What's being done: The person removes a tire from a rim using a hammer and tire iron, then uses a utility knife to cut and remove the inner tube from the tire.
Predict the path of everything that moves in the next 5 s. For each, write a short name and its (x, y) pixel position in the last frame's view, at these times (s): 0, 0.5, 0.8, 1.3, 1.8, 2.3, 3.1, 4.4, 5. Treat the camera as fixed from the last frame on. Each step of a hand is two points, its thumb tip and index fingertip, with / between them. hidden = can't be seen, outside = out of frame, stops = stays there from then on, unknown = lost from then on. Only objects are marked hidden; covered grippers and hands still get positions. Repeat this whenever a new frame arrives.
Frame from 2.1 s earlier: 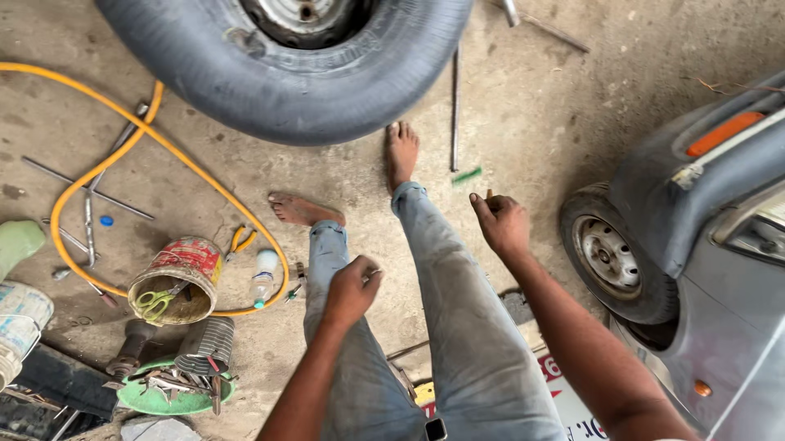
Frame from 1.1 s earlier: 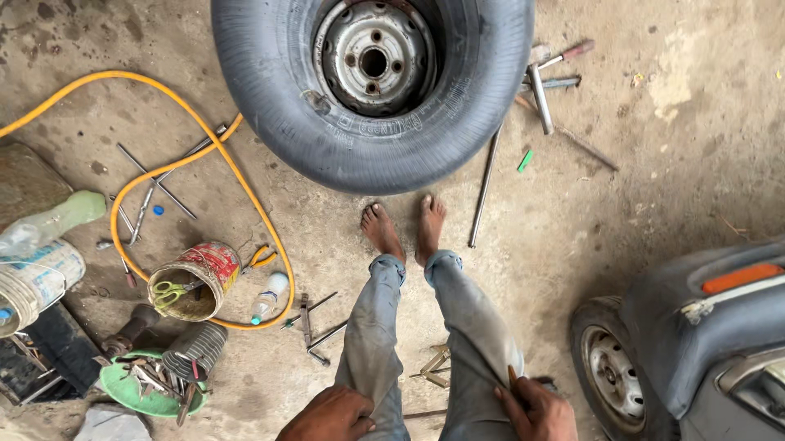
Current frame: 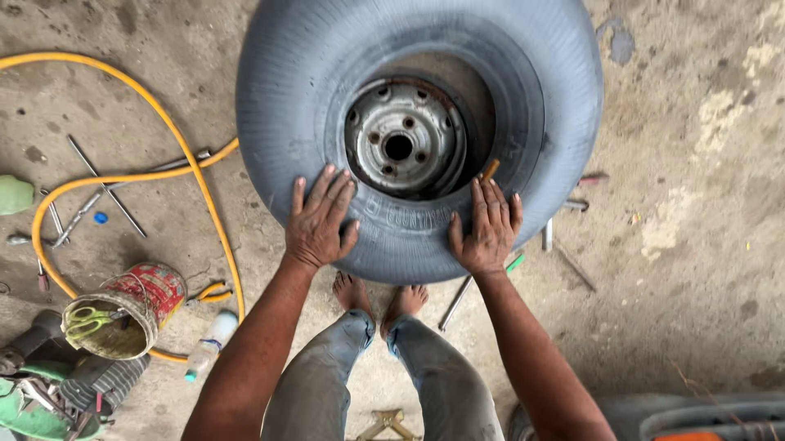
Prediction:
gray rubber inner tube: (420, 116) (396, 100) (387, 178) (390, 257) (361, 240) (372, 245) (374, 220) (375, 217) (379, 233)
small brown valve tool: (491, 170) (474, 145) (467, 177) (421, 215) (486, 158) (377, 184) (380, 173) (390, 172) (395, 176)
left hand: (355, 227)/(349, 189) (359, 212)/(357, 177) (350, 210)/(350, 181) (358, 171)/(354, 159) (374, 197)/(377, 189) (374, 194)/(385, 174) (383, 175)/(389, 166) (391, 171)/(381, 167) (392, 180)/(390, 172)
right hand: (455, 218)/(478, 186) (457, 198)/(469, 167) (473, 196)/(471, 187) (410, 248)/(415, 235) (501, 182)/(500, 170) (376, 192)/(379, 189) (379, 193)/(379, 195) (382, 188)/(386, 186) (384, 190)/(384, 185)

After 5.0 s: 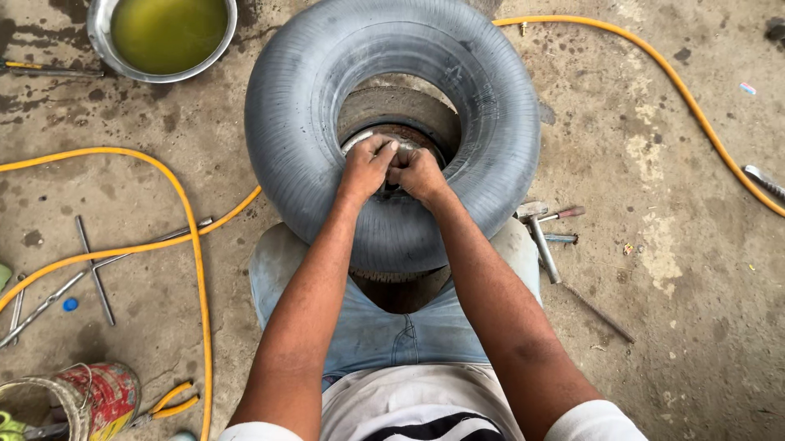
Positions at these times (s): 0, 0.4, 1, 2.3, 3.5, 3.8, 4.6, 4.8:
gray rubber inner tube: (392, 132) (392, 131) (393, 133) (391, 133) (418, 140) (408, 149) (392, 131) (391, 133)
green utility knife: hidden hidden hidden hidden (570, 317) (570, 317) (530, 311) (552, 288)
small brown valve tool: (399, 153) hidden hidden hidden (628, 328) (606, 325) (543, 314) (543, 314)
left hand: (397, 144)/(395, 146) (397, 145)/(391, 145) (399, 150)/(391, 147) (398, 153)/(393, 146) (401, 175)/(403, 171) (398, 183)/(396, 179) (402, 167)/(397, 166) (402, 170)/(398, 167)
right hand: (387, 176)/(388, 174) (387, 175)/(389, 173) (391, 178)/(390, 175) (389, 176)/(388, 173) (574, 341)/(579, 348) (559, 336)/(567, 347) (519, 315)/(527, 322) (536, 301)/(543, 301)

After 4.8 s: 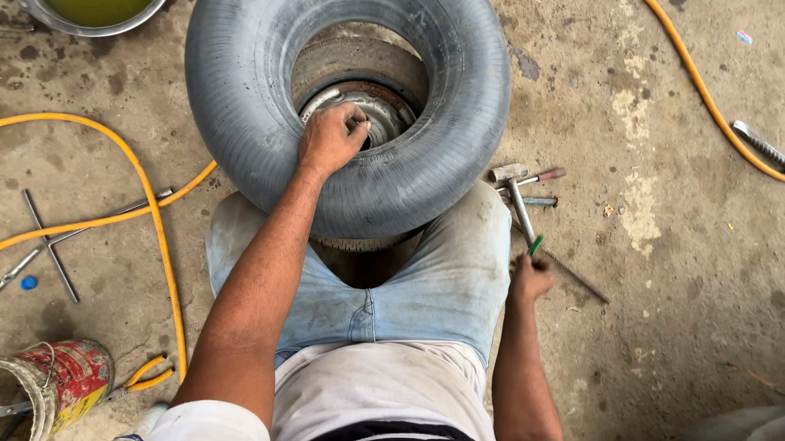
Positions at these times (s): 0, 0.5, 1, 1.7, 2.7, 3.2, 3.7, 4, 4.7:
gray rubber inner tube: (350, 86) (356, 98) (352, 93) (346, 88) (339, 83) (342, 91) (338, 94) (344, 92) (366, 128)
green utility knife: (536, 245) (369, 134) (360, 139) (358, 128) (350, 113) (356, 109) (357, 111) (388, 93) (393, 165)
left hand: (366, 127)/(362, 124) (365, 128)/(368, 115) (363, 129)/(361, 128) (363, 128)/(360, 127) (328, 99)/(325, 105) (348, 127)/(337, 114) (355, 154)/(334, 149) (356, 138)/(340, 150) (374, 166)/(356, 189)
right hand: (523, 260)/(530, 260) (378, 124)/(381, 116) (370, 129)/(365, 114) (367, 124)/(374, 124) (359, 121)/(374, 117) (372, 113)/(380, 123) (373, 116)/(381, 123) (400, 96)/(392, 112) (401, 175)/(405, 169)

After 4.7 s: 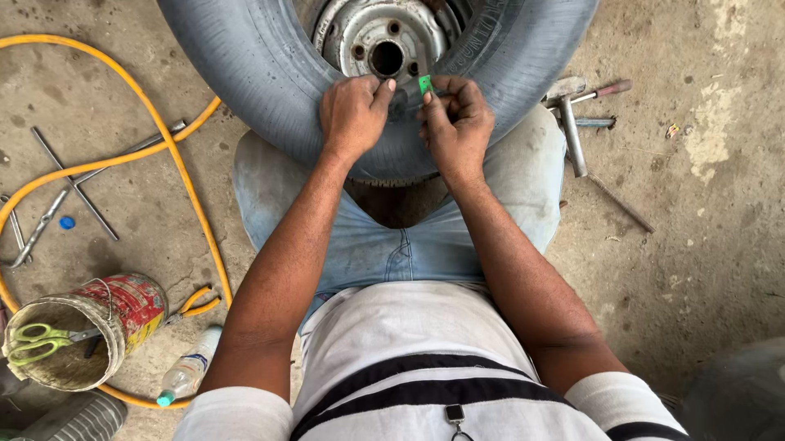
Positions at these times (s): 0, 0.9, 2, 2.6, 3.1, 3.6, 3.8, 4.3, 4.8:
gray rubber inner tube: (383, 37) (387, 52) (385, 27) (383, 25) (387, 24) (389, 20) (393, 18) (394, 17) (398, 6)
green utility knife: (424, 83) (404, 119) (402, 112) (397, 123) (396, 134) (403, 117) (410, 106) (426, 99) (444, 91)
left hand: (393, 87)/(373, 117) (394, 92)/(379, 119) (394, 90)/(380, 119) (391, 92)/(378, 120) (393, 88)/(379, 116) (394, 87)/(379, 114) (394, 86)/(382, 111) (396, 81)/(381, 107) (412, 82)/(395, 90)
right hand: (427, 97)/(432, 89) (403, 123)/(408, 117) (404, 118)/(410, 109) (399, 133)/(405, 124) (392, 134)/(402, 127) (406, 123)/(408, 113) (407, 95)/(406, 93) (403, 106)/(404, 104) (444, 106)/(452, 90)

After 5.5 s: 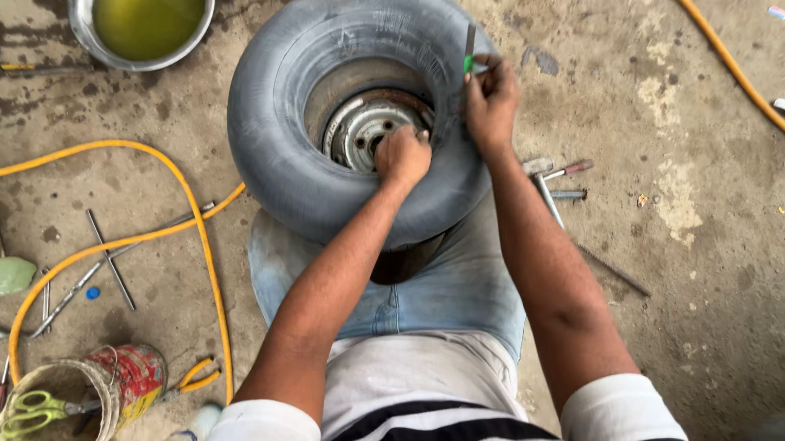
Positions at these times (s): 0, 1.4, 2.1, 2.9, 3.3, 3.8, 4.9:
gray rubber inner tube: (368, 116) (371, 110) (373, 110) (369, 115) (375, 118) (375, 123) (378, 130)
green utility knife: (469, 61) (438, 165) (436, 168) (461, 166) (457, 151) (452, 161) (456, 162)
black tube valve stem: hidden (435, 142) (436, 140) (435, 148) (434, 151) (434, 157) (436, 161)
left hand: (426, 126)/(415, 132) (438, 134)/(423, 160) (439, 132)/(432, 154) (440, 139)/(427, 153) (439, 138)/(427, 154) (439, 142)/(419, 161) (438, 147)/(421, 164)
right hand: (469, 71)/(476, 55) (440, 175)/(445, 164) (436, 172)/(445, 163) (468, 180)/(469, 173) (473, 151)/(466, 147) (467, 158)/(461, 154) (465, 159)/(461, 159)

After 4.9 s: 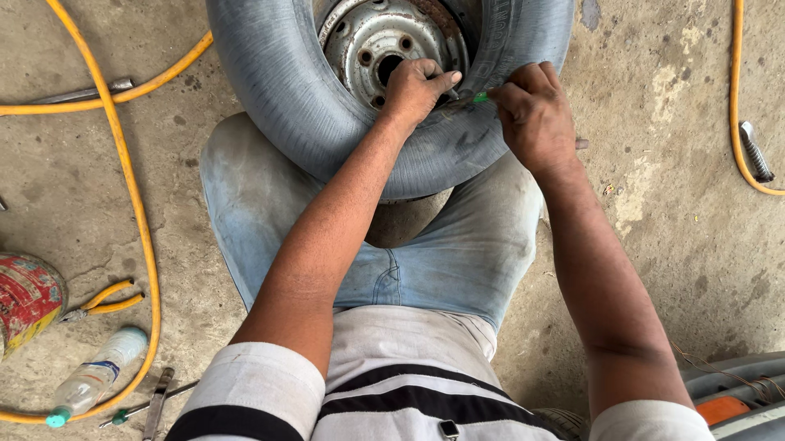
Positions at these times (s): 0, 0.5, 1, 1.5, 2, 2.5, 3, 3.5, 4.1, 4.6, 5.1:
gray rubber inner tube: (391, 43) (389, 46) (388, 38) (386, 42) (386, 40) (395, 42) (391, 44) (390, 42) (373, 34) stops
green utility knife: (480, 97) (495, 103) (496, 74) (476, 89) (461, 97) (464, 103) (455, 102) (462, 106) (491, 109) (460, 109) (444, 121)
black tube valve stem: (451, 93) (448, 97) (448, 95) (443, 96) (439, 92) (443, 94) (439, 94) (437, 91) (417, 65) (377, 90) (253, 170)
left hand: (457, 77)/(435, 94) (456, 79)/(434, 95) (451, 74)/(433, 95) (448, 82)/(442, 93) (441, 75)/(439, 89) (442, 77)/(435, 91) (442, 77)/(433, 97) (435, 73)/(426, 93) (412, 52)/(414, 59) (398, 93)/(387, 90) (279, 173)/(271, 160)
right hand: (491, 94)/(486, 94) (515, 104)/(511, 101) (501, 86)/(503, 85) (488, 93)/(485, 90) (479, 98)/(473, 95) (474, 99)/(469, 97) (471, 100)/(467, 99) (469, 101)/(464, 102) (501, 124)/(494, 118) (475, 118)/(468, 114) (463, 127)/(459, 130)

